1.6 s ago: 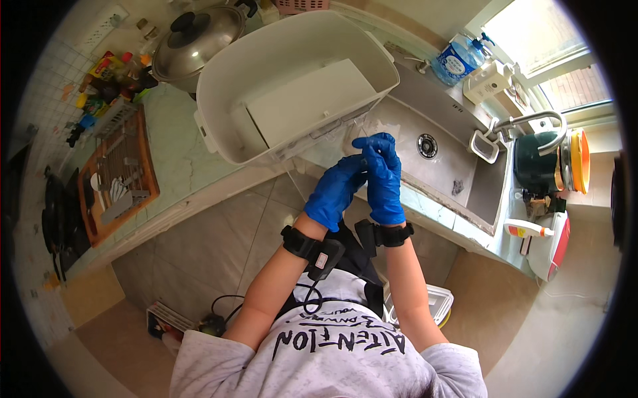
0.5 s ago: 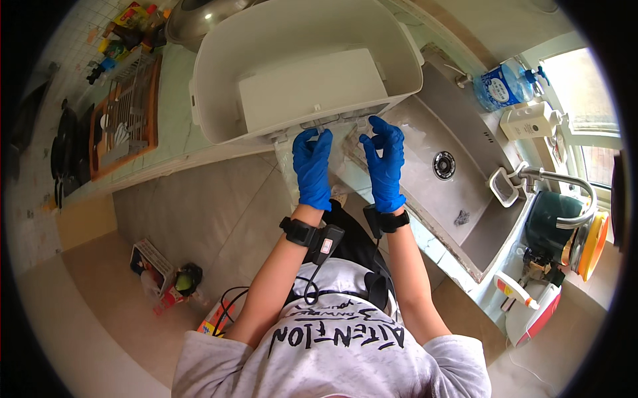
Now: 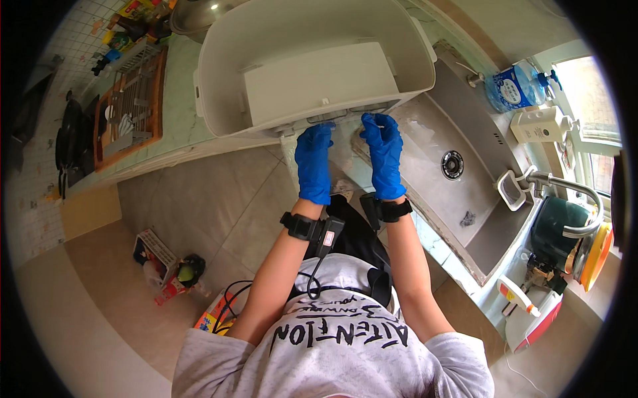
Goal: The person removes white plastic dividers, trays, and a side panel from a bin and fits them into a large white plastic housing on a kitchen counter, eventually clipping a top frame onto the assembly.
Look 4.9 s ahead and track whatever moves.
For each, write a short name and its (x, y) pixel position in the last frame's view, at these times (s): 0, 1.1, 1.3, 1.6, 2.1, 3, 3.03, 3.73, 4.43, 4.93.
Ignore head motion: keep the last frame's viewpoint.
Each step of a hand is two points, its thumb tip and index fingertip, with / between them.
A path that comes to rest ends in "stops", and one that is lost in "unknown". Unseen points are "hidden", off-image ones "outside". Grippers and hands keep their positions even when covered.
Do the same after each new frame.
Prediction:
white rectangular plastic tray: hidden hidden hidden hidden (382, 326) (501, 247) (488, 250) (343, 166) (331, 143) (328, 127)
left hand: (324, 123)/(332, 123) (330, 121)/(340, 117) (336, 123)/(342, 116) (473, 166)/(475, 139) (410, 258)/(420, 241) (356, 231)/(362, 208) (346, 226)/(353, 203) (299, 168)/(308, 160) (291, 149)/(300, 143) (285, 141)/(297, 139)
right hand: (365, 120)/(370, 115) (365, 118)/(374, 106) (370, 133)/(378, 121) (469, 168)/(481, 159) (368, 334)/(373, 338) (486, 287)/(498, 276) (485, 274)/(502, 264) (379, 203)/(376, 191) (377, 167)/(364, 159) (368, 130)/(375, 120)

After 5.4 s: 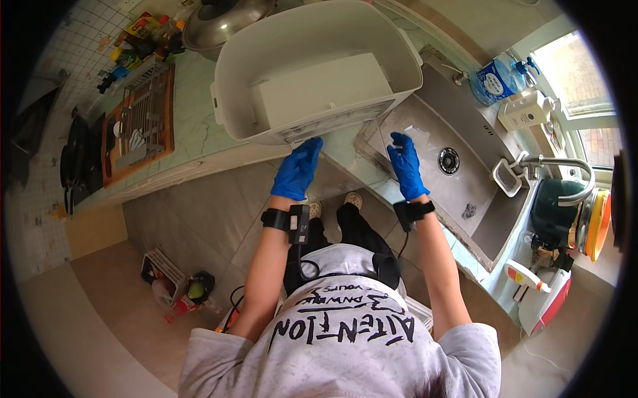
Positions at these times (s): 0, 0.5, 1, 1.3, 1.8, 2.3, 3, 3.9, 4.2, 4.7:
clear hinged cover flap: (344, 164) (330, 148) (332, 125) (328, 121) (335, 116) stops
white perforated plastic spatula: hidden hidden hidden hidden hidden hidden (348, 334) (356, 342) (361, 358) (370, 351)
left hand: (302, 151)/(309, 135) (255, 157)/(258, 144) (294, 131)/(280, 117) (295, 125)/(280, 123) (295, 129)/(281, 122) (396, 218)/(414, 192) (368, 266)/(374, 248) (369, 279)/(375, 263) (386, 290)/(392, 273) (392, 301)/(404, 291)
right hand: (389, 144)/(392, 131) (398, 143)/(392, 129) (374, 115)/(389, 94) (365, 109)/(362, 90) (373, 131)/(384, 105) (399, 250)/(427, 242) (352, 329)/(361, 332) (353, 332)/(362, 335) (372, 361)/(373, 362) (371, 346)/(374, 347)

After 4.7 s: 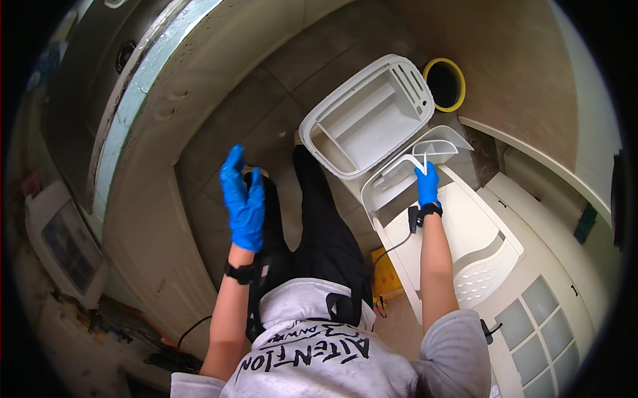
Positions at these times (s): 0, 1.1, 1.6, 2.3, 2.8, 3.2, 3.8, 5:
white notched plastic panel: (401, 177) (71, 60) (62, 134) (91, 302) (103, 324) (96, 316) (91, 307) (55, 253)
white two-compartment utensil holder: (439, 147) (434, 150) (443, 169) hidden hidden (35, 216) (46, 193) hidden
white perforated plastic spatula: (426, 169) hidden hidden hidden hidden (30, 211) (43, 189) (55, 300)
left hand: (258, 170)/(243, 148) (45, 87)/(42, 87) (24, 222)/(29, 201) (91, 346)/(87, 335) (106, 351)/(103, 341) (97, 340)/(97, 331) (91, 334)/(89, 325) (54, 314)/(52, 298)
right hand: (417, 166)/(424, 160) (412, 156)/(415, 157) (446, 169)/(444, 166) unknown

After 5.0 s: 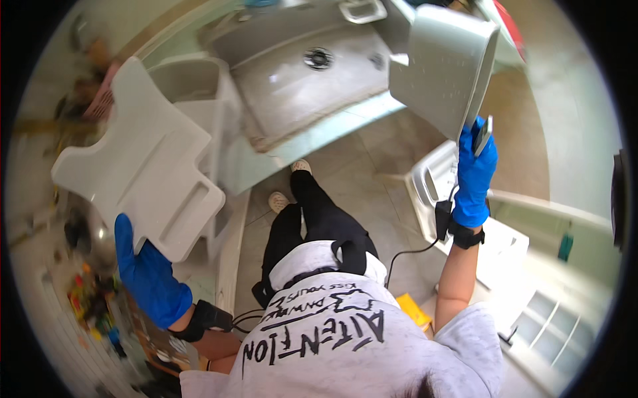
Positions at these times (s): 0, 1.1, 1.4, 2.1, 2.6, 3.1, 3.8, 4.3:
white notched plastic panel: (145, 164) (420, 156) (431, 142) (440, 149) (439, 149) (431, 164) (442, 172) (445, 168)
white two-compartment utensil holder: (446, 70) (460, 187) (448, 189) (440, 189) (451, 188) (472, 196) stops
white perforated plastic spatula: (478, 147) (456, 218) (447, 222) (429, 223) (440, 225) (443, 221) (450, 231) (453, 232)
left hand: (131, 224)/(132, 201) (424, 160)/(405, 155) (434, 144)/(418, 142) (440, 144)/(428, 145) (439, 145)/(429, 144) (427, 155)/(421, 158) (439, 158)/(434, 163) (442, 155)/(437, 154)
right hand: (464, 128)/(477, 116) (454, 211)/(454, 201) (443, 212)/(444, 202) (420, 210)/(429, 188) (433, 215)/(437, 194) (444, 213)/(441, 217) (448, 222)/(452, 227) (451, 223)/(457, 220)

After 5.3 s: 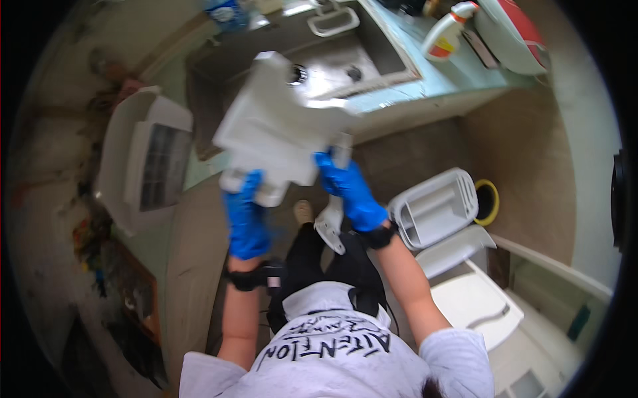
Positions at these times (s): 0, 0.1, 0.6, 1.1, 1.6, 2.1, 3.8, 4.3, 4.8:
white notched plastic panel: (274, 129) (262, 166) (380, 208) (394, 215) (387, 206) (385, 209) (122, 213) (64, 172) (86, 171)
white perforated plastic spatula: (335, 199) (352, 189) (480, 217) (480, 217) (480, 218) (493, 217) (187, 95) (256, 59) (239, 65)
white inner bin with slotted top frame: (434, 209) (434, 209) (434, 209) (434, 208) (425, 207) (429, 209) (147, 171) (133, 79) (144, 128)
left hand: (263, 178)/(256, 164) (248, 196)/(240, 181) (355, 203)/(359, 202) (376, 213)/(377, 215) (368, 208)/(370, 207) (364, 201)/(369, 199) (112, 230)/(107, 228) (79, 179)/(63, 185) (82, 202)/(77, 193)
right hand: (326, 161)/(323, 153) (340, 169)/(338, 158) (470, 204)/(475, 203) (467, 199)/(467, 193) (466, 198)/(463, 195) (484, 198)/(482, 200) (159, 102)/(163, 103) (223, 43)/(223, 43) (210, 59)/(207, 56)

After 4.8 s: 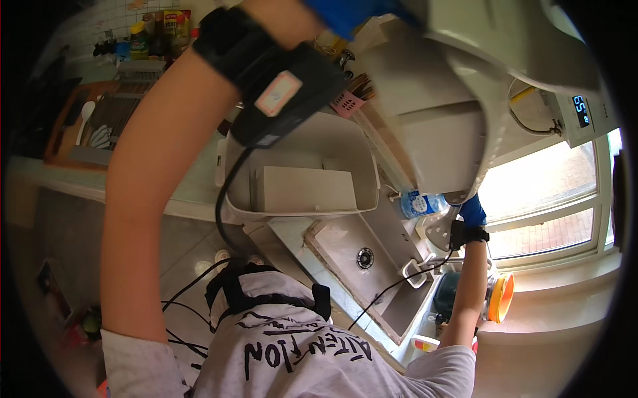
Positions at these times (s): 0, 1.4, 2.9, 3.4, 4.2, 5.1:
white notched plastic panel: (503, 35) (253, 89) (259, 103) (254, 104) (261, 109) (241, 118)
white perforated plastic spatula: (446, 221) (365, 128) (421, 239) (337, 226) (396, 199) (414, 184)
white inner bin with slotted top frame: (434, 124) (322, 164) (366, 165) (331, 136) (326, 132) (322, 139)
left hand: outside (214, 85)/(227, 83) (205, 105)/(217, 99) (218, 133)/(205, 99) (217, 102)/(222, 102) (190, 114)/(200, 92)
right hand: (458, 186)/(457, 176) (348, 131)/(349, 112) (410, 192)/(399, 193) (346, 171)/(338, 187) (400, 165)/(392, 164) (405, 162)/(395, 150)

